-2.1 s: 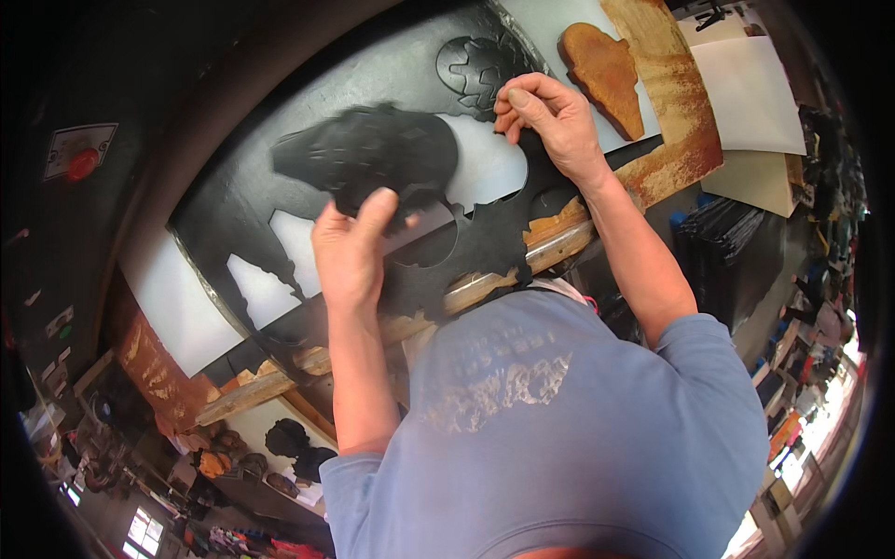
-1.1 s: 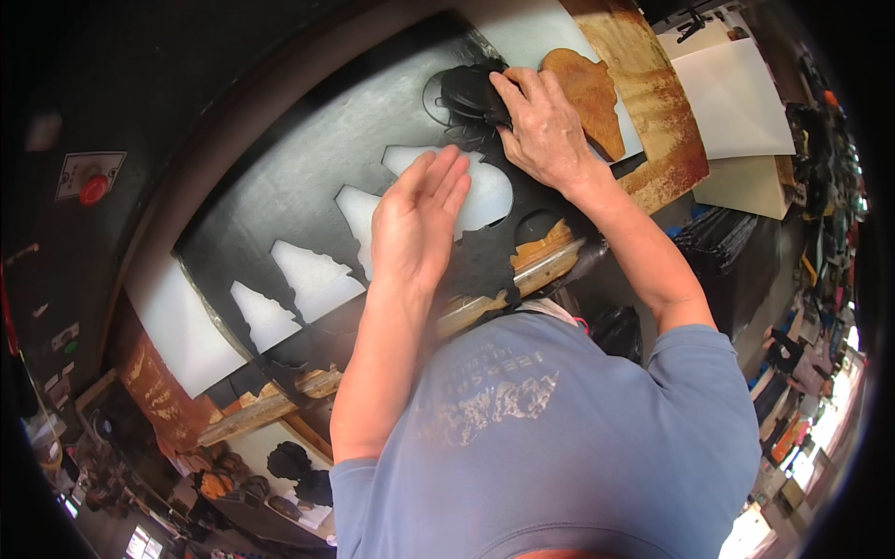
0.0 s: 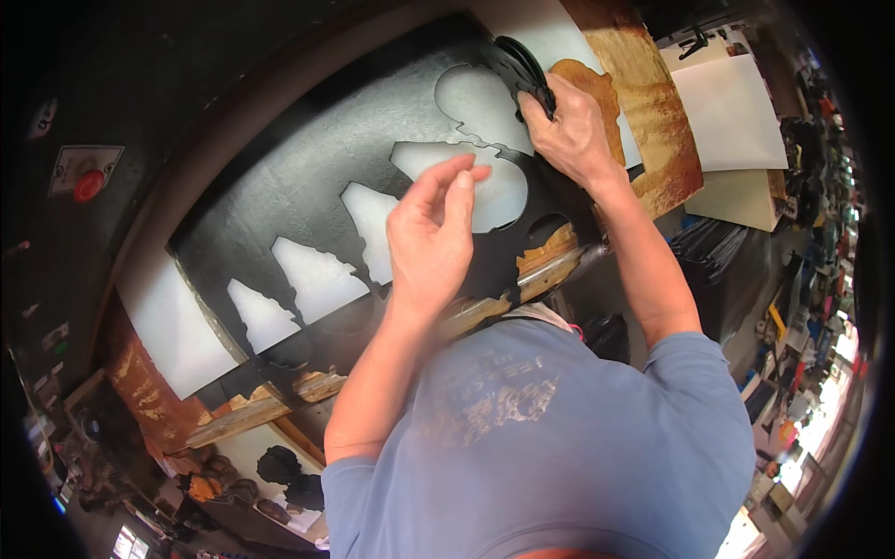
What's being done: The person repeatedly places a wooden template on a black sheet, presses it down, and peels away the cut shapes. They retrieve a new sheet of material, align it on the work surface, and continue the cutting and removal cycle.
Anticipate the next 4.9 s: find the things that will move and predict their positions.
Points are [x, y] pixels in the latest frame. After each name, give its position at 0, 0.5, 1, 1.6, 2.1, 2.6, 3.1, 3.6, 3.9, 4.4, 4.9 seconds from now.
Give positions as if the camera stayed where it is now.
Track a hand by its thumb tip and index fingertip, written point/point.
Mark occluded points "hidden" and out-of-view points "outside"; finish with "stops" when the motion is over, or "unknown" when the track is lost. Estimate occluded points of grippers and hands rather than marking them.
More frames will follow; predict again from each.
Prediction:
black sheet with cutouts: [350, 161] [350, 161] [350, 161] [329, 172] [369, 172] [321, 206] stops
bunch of black cut shapes: [526, 73] [627, 77] [506, 87] [429, 111] [272, 219] [387, 271] [371, 271] [325, 376] [321, 429] [312, 462] [289, 502]
left hand: [469, 176]/[475, 168] [450, 130]/[426, 91] [527, 130]/[498, 92] [446, 127]/[455, 112] [300, 244]/[307, 206] [413, 310]/[427, 275] [360, 334]/[358, 306] [323, 412]/[316, 392] [323, 464]/[310, 440] [329, 462]/[321, 449] [296, 502]/[289, 494]
right hand: [524, 97]/[526, 80] [634, 78]/[623, 69] [511, 123]/[513, 94] [499, 110]/[501, 110] [512, 101]/[513, 98] [404, 248]/[375, 175] [368, 251]/[348, 233] [342, 382]/[314, 366] [305, 422]/[297, 407] [309, 459]/[308, 454] [186, 386]/[170, 373]

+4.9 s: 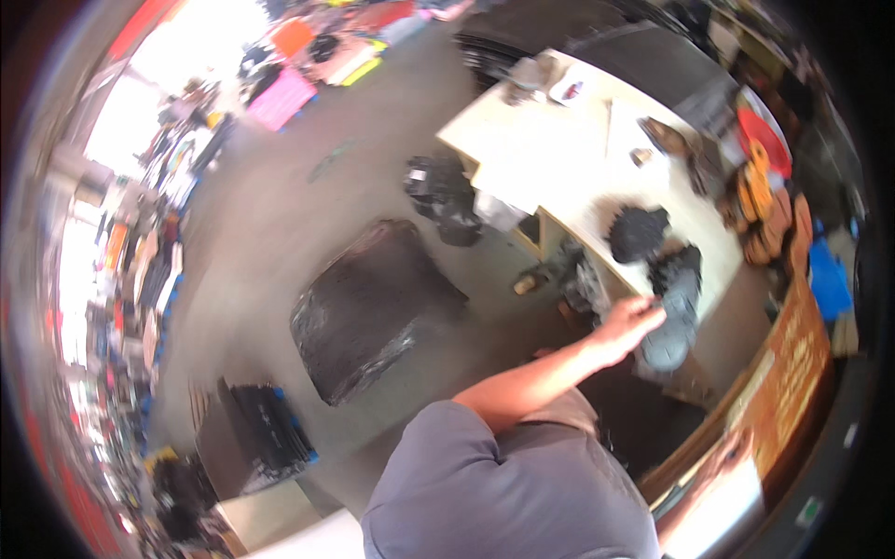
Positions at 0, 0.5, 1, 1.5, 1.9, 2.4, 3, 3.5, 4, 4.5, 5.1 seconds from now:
bunch of black cut shapes: [671, 324] [642, 304] [688, 290] [646, 234] [652, 241] stops
left hand: [661, 314]/[668, 310] [630, 291]/[631, 285] [688, 273]/[686, 265] [641, 216]/[640, 208] [639, 218]/[635, 208] [735, 344]/[741, 342] outside outside outside outside outside
right hand: [738, 433]/[751, 432] [712, 449]/[730, 447] [710, 452]/[726, 452] [709, 454]/[725, 454] [709, 455]/[725, 455] [723, 456]/[730, 456] outside outside outside outside outside

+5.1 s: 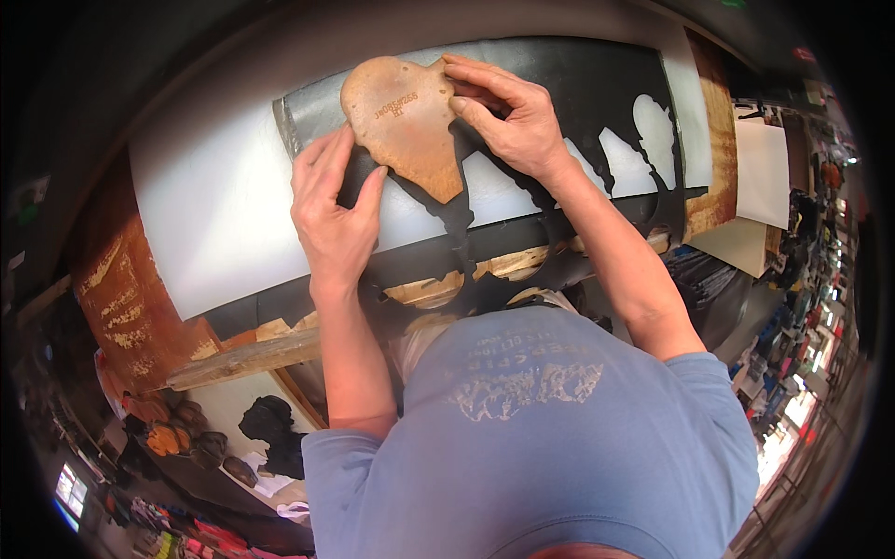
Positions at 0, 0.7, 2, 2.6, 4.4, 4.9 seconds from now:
wooden cutting template: [406, 120] [385, 129] hidden [336, 129] [454, 102] [454, 102]
black sheet with cutouts: [489, 157] [489, 157] [519, 200] [477, 158] [493, 128] [481, 132]
sliding wooden tray with white cutting board: [213, 224] [227, 230] [274, 325] [214, 221] [225, 233] [233, 260]
left hand: [376, 174]/[355, 127] [452, 257]/[443, 269] [427, 227]/[416, 235] [301, 165]/[290, 137] [454, 222]/[457, 218] [469, 165]/[450, 169]
right hand: [456, 102]/[446, 70] [568, 136]/[560, 121] [636, 156]/[624, 171] [339, 168]/[330, 103] [732, 88]/[720, 84] [613, 128]/[616, 135]

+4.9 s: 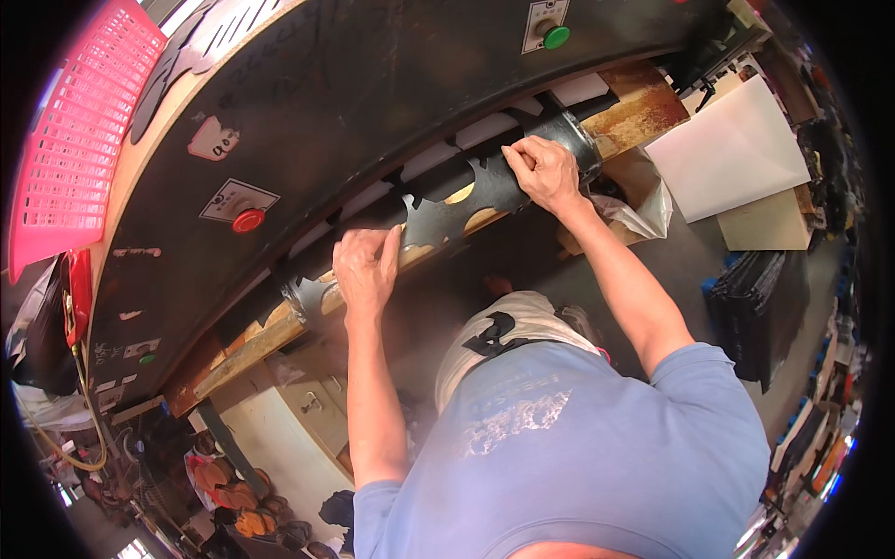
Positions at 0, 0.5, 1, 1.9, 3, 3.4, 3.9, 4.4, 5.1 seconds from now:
wooden cutting template: [385, 193] [385, 193] [385, 193] [471, 219] [484, 203] [486, 202] [480, 208] [476, 204] [470, 204]
black sheet with cutouts: [441, 210] [435, 218] [437, 240] [476, 275] stops
sliding wooden tray with white cutting board: [249, 307] [244, 303] [259, 317] [263, 346] stops
left hand: [397, 231]/[388, 239] [398, 239]/[388, 249] [437, 312]/[433, 319] [384, 274]/[375, 253] [434, 249]/[438, 228] [439, 248]/[440, 227] [457, 243]/[432, 212] [437, 229]/[423, 202] [423, 235]/[420, 203]
right hand: [508, 153]/[518, 157] [507, 164]/[513, 166] [531, 213]/[532, 200] [493, 258]/[461, 203] [536, 197]/[503, 166] [540, 194]/[504, 168] [531, 221]/[508, 192] [532, 244]/[527, 213] [517, 231]/[505, 190]

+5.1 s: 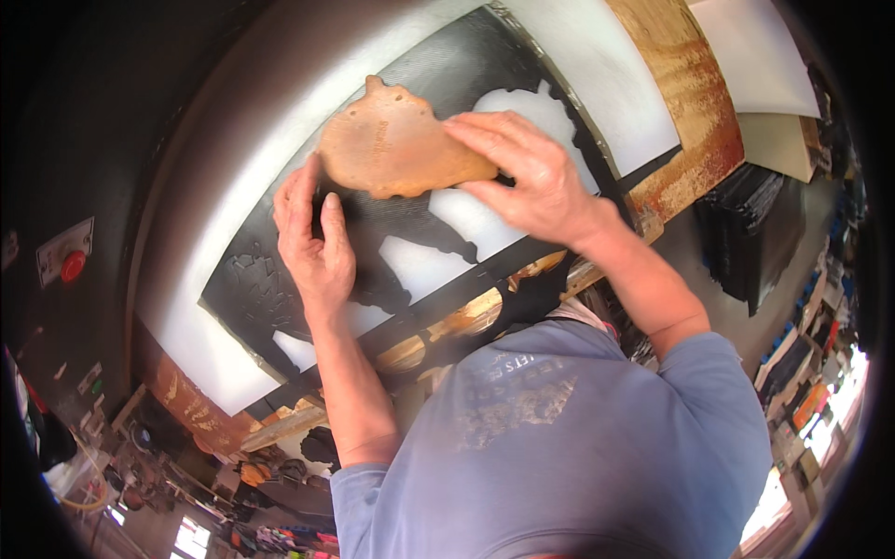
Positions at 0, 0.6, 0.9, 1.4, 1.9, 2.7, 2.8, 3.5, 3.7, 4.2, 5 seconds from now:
wooden cutting template: [394, 143] [399, 130] [398, 130] [382, 134] [387, 134] [387, 134] [387, 134] [387, 134] [387, 134] [374, 138] [565, 97]
black sheet with cutouts: [413, 221] [413, 221] [413, 221] [413, 221] [413, 221] [497, 233] [492, 233] [411, 254] [391, 257] [381, 299] [381, 299]
sliding wooden tray with white cutting board: [203, 349] [203, 349] [203, 349] [203, 349] [213, 361] [262, 415] [263, 419] [236, 400] [219, 382] [216, 357] [216, 357]
left hand: [332, 200]/[316, 158] [366, 224]/[340, 186] [368, 220]/[342, 183] [340, 217]/[327, 188] [461, 315]/[460, 310] [480, 277]/[465, 285] [482, 277]/[466, 283] [500, 289]/[490, 298] [504, 296]/[494, 299] [322, 331]/[290, 324] [285, 350]/[295, 343]
right hand: [472, 177]/[447, 123] [488, 91]/[433, 55] [488, 94]/[430, 64] [463, 90]/[411, 67] [518, 126]/[508, 104] [595, 192]/[617, 207] [595, 182]/[616, 197] [577, 211]/[604, 213] [461, 168]/[431, 101] [414, 168]/[347, 104] [369, 252]/[327, 215]

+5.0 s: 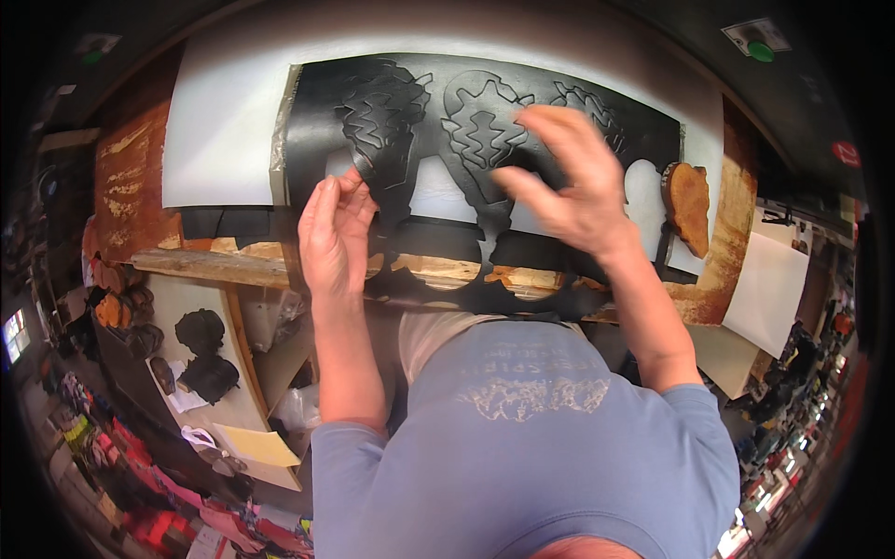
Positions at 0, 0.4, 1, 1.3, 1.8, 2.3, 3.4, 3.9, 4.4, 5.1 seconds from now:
bunch of black cut shapes: [380, 123] [390, 132] [398, 87] [390, 110] [351, 127] [377, 123] [399, 133] [595, 72] [482, 103] [488, 103]
black patterned cut shape: [482, 129] [482, 129] [482, 129] [482, 129] [482, 129] [482, 129] [482, 129] [482, 129] [482, 129] [479, 178]
left hand: [322, 184]/[342, 186] [349, 169]/[372, 170] [359, 76]/[389, 76] [390, 82]/[391, 74] [351, 98]/[360, 89] [373, 85]/[388, 85] [357, 97]/[391, 84] [382, 150]/[396, 138] [408, 164]/[430, 154] [428, 145]/[469, 156]
right hand: [513, 172]/[528, 119] [397, 154]/[400, 127] [452, 118]/[444, 93] [437, 168]/[421, 125] [455, 109]/[451, 96] [422, 102]/[425, 85] [432, 187]/[430, 113] [582, 103]/[576, 72] [495, 134]/[510, 93] [486, 123]/[501, 91]

